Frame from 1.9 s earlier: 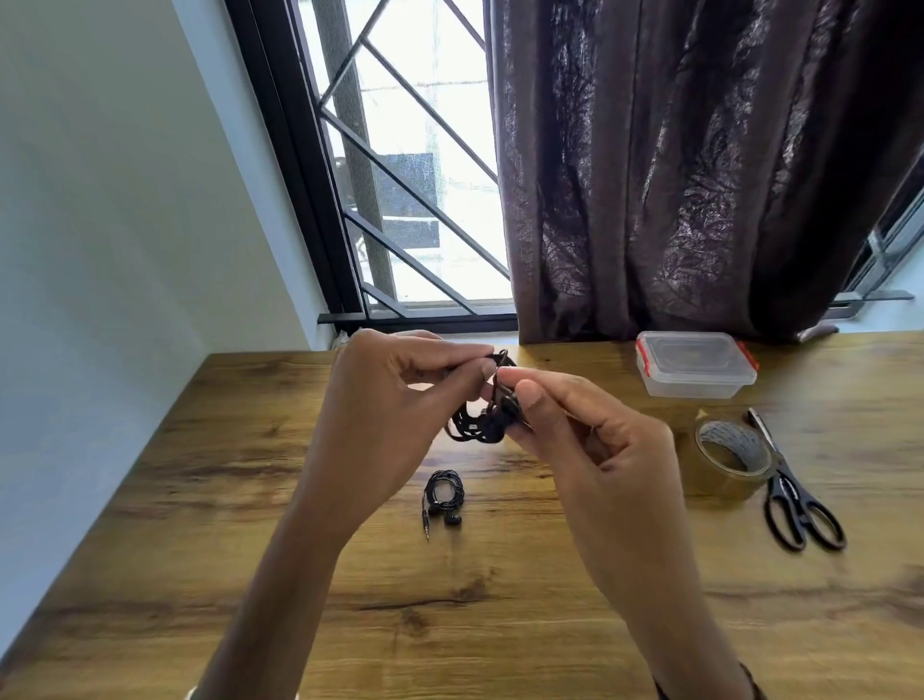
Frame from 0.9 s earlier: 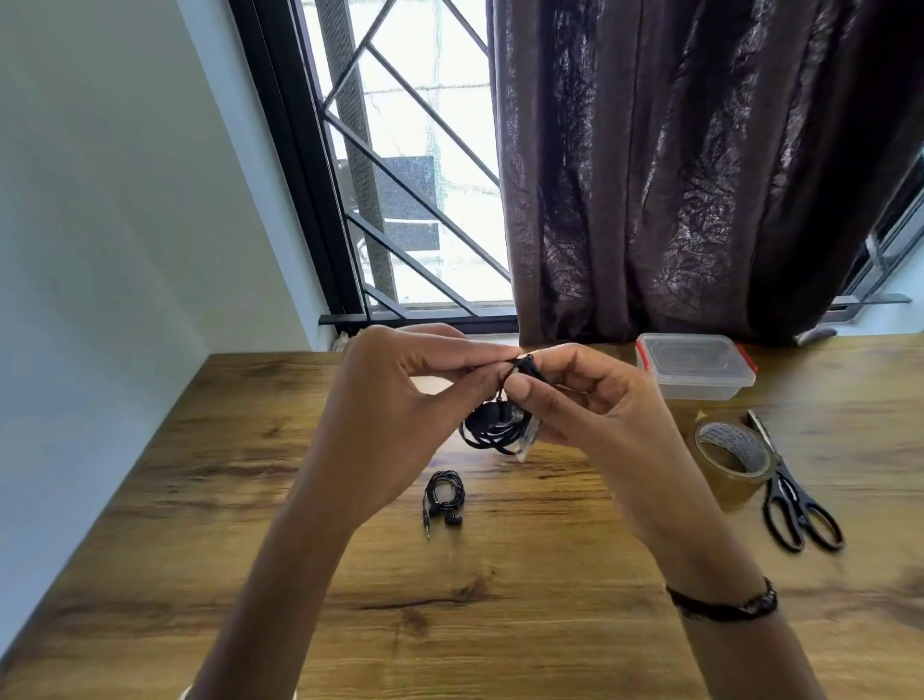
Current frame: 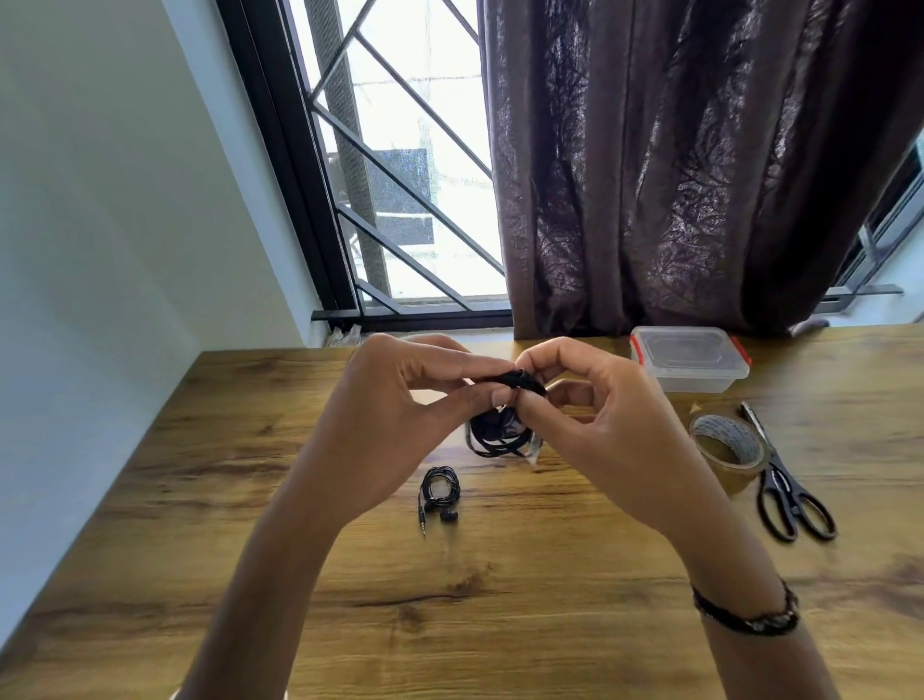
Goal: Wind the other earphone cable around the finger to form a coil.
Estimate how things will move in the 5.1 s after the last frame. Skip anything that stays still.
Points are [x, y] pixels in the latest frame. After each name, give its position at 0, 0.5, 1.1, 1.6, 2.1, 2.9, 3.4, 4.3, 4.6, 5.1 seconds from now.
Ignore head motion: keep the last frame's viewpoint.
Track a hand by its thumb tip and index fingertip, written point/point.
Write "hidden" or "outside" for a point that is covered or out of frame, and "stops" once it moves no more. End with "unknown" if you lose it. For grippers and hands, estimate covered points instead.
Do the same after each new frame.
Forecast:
black earphones with silver remote: [504, 419] [514, 426] [498, 402] [494, 403] [500, 419] [511, 433] [514, 506] [518, 486] [520, 485] [525, 489]
left hand: [512, 396]/[527, 359] [506, 456]/[524, 379] [512, 405]/[507, 365] [484, 385]/[505, 361] [477, 405]/[505, 381] [493, 436]/[504, 414] [500, 500]/[496, 495] [512, 497]/[494, 469] [516, 496]/[488, 467] [553, 505]/[551, 478]
right hand: [500, 398]/[502, 384] [514, 405]/[507, 392] [501, 410]/[502, 376] [536, 381]/[492, 370] [542, 378]/[510, 401] [528, 414]/[510, 431] [527, 516]/[525, 508] [532, 492]/[540, 485] [538, 491]/[545, 481] [579, 505]/[578, 485]

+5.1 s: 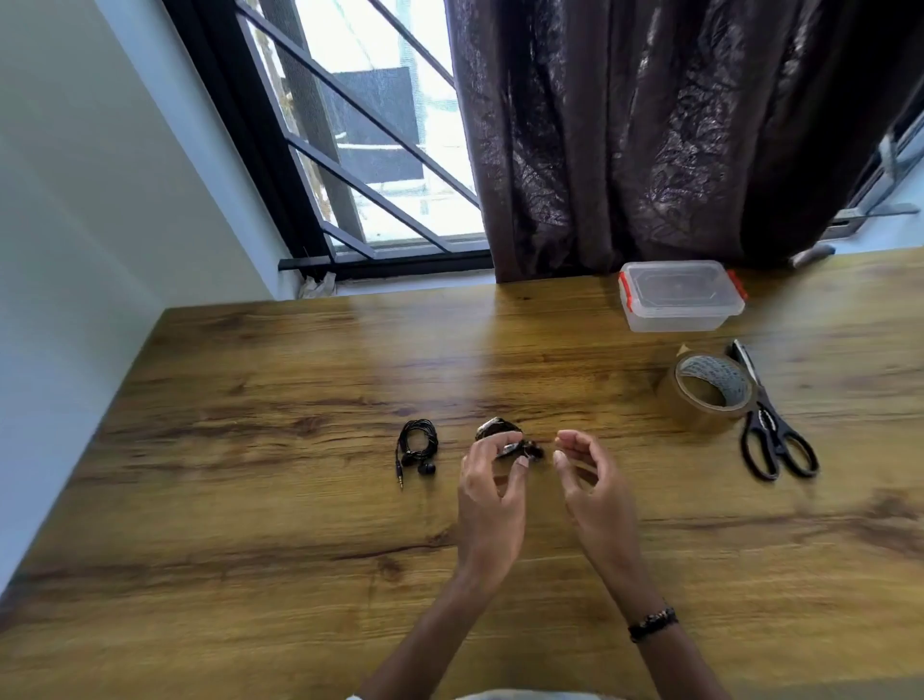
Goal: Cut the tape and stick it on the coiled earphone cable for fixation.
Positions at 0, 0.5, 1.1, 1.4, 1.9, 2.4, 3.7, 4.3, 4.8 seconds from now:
roll of brown tape: [707, 388] [707, 388] [707, 388] [712, 382] [701, 388] [654, 488] [655, 504] stops
left hand: [529, 458]/[527, 431] [589, 435]/[600, 426] [620, 400]/[636, 391] [633, 394]/[647, 385] [616, 415]/[631, 406] [609, 475]/[618, 464] [654, 448]/[652, 448] [648, 436]/[646, 439] [644, 430]/[641, 437]
right hand: [557, 455]/[556, 436] [668, 446]/[657, 436] [694, 409]/[685, 399] [681, 403]/[695, 386] [675, 425]/[685, 406] [665, 542]/[659, 501] [667, 475]/[644, 476] [669, 483]/[646, 479] [670, 490]/[646, 482]

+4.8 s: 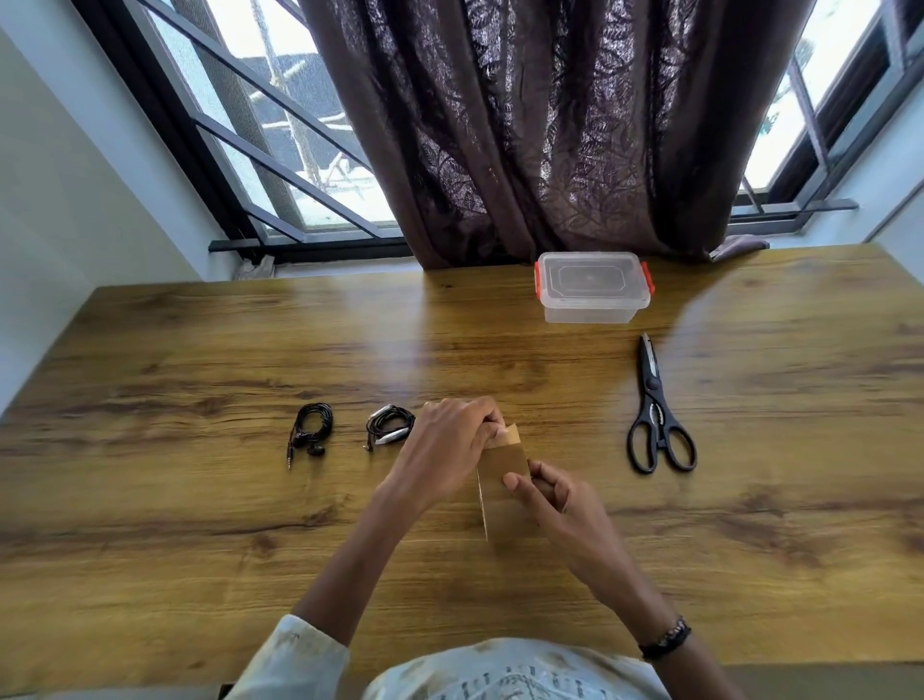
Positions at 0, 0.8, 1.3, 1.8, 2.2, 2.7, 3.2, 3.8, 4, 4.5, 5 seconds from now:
roll of brown tape: [507, 494] [510, 508] [514, 513] [512, 511] [512, 512] [512, 503] stops
black scissors: [655, 408] [655, 408] [652, 406] [615, 423] [644, 436] [664, 481] [632, 469] [608, 468] stops
left hand: [503, 419]/[503, 426] [504, 430]/[505, 440] [510, 441]/[510, 449] [510, 435]/[510, 445] [512, 439]/[516, 448] [518, 444]/[520, 450] [526, 446]/[523, 453] stops
right hand: [510, 478]/[497, 470] [579, 464]/[553, 473] [651, 443]/[679, 452] [631, 462]/[639, 463] [684, 495]/[682, 452] [720, 546]/[704, 479] [680, 520]/[670, 463] [652, 510]/[638, 454] stops

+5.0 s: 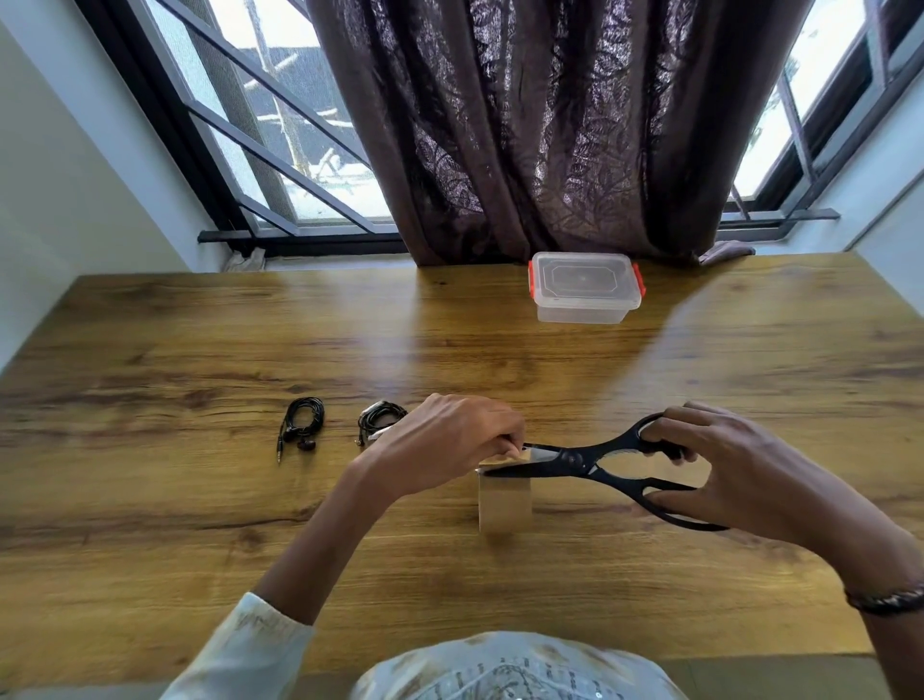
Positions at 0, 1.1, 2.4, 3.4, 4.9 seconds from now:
roll of brown tape: [505, 498] [497, 503] [492, 508] [492, 508] [528, 407]
black scissors: [598, 466] [604, 467] [614, 482] [612, 442] [638, 467]
small piece of brown tape: hidden hidden [503, 414] [497, 408] [469, 396]
left hand: [520, 440]/[516, 446] [519, 436]/[517, 443] [503, 403]/[503, 410] [489, 402]/[495, 401] [467, 395]/[473, 395]
right hand: [639, 501]/[628, 452] [651, 497]/[634, 462] [660, 520]/[656, 491] [628, 482]/[650, 486] [521, 387]/[517, 380]

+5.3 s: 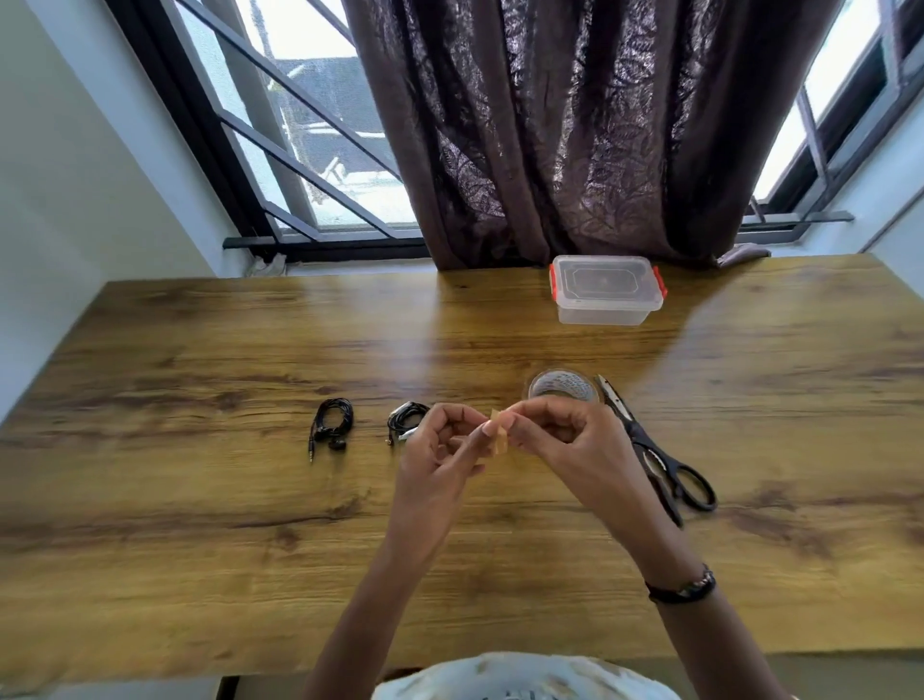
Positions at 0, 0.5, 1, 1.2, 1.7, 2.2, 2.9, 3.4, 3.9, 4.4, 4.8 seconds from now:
black earphones with silver remote: [406, 420] [406, 420] [406, 420] [414, 422] [416, 424] [381, 399] [304, 374] [305, 376] [300, 375] [305, 376] [276, 379]
small piece of brown tape: [500, 430] [424, 496] [446, 413] [441, 404] [448, 399] [427, 338] [329, 308] [325, 310] [330, 313] [331, 309] [321, 305]
left hand: [497, 427]/[490, 422] [424, 496]/[415, 486] [395, 390]/[400, 384] [417, 410]/[432, 392] [417, 406]/[427, 397] [379, 378]/[392, 369] [304, 344]/[318, 304] [295, 349]/[315, 300] [289, 341]/[319, 287] [298, 348]/[324, 294] [294, 334]/[330, 286]
right hand: [499, 417]/[495, 419] [433, 488]/[428, 488] [460, 403]/[454, 401] [452, 391]/[449, 391] [457, 388]/[454, 389] [441, 329]/[434, 329] [334, 306]/[340, 303] [315, 312]/[319, 306] [318, 313]/[335, 273] [324, 305]/[341, 262] [324, 301]/[330, 261]

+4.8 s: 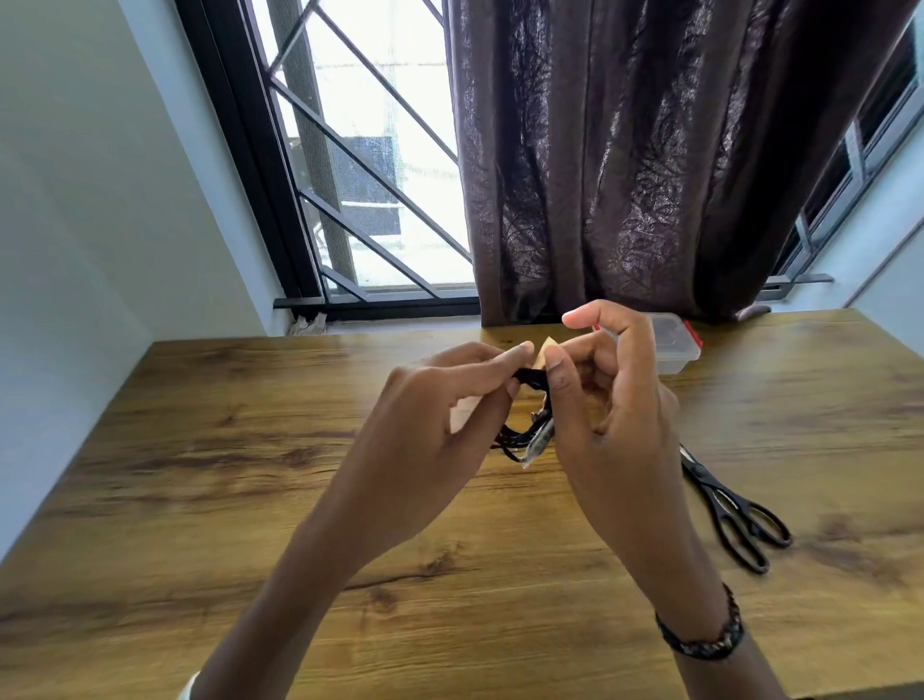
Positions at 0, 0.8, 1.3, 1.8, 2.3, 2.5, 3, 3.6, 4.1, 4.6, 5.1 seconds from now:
black earphones with silver remote: [525, 417] [522, 412] [523, 412] [519, 418] [515, 433] [516, 438] [519, 440] [517, 436] [511, 439] [521, 421] [517, 419]
small piece of brown tape: [544, 354] [544, 350] [547, 344] [539, 352] [527, 369] [528, 372] [533, 376] [527, 397] [528, 395] [529, 370] [529, 377]
left hand: [519, 379]/[543, 337] [539, 424]/[552, 351] [546, 388]/[549, 348] [541, 384]/[544, 363] [525, 383]/[535, 384] [521, 403]/[534, 384] [525, 411]/[539, 390] [540, 389]/[546, 382] [514, 396]/[531, 383] [522, 385]/[541, 366] [516, 378]/[535, 354]
right hand: [546, 350]/[563, 317] [546, 345]/[569, 311] [547, 343]/[571, 308] [540, 350]/[539, 333] [536, 370]/[529, 361] [535, 372]/[529, 365] [538, 372]/[537, 370] [537, 382]/[536, 374] [536, 405]/[529, 390] [574, 371]/[552, 363] [522, 411]/[525, 370]

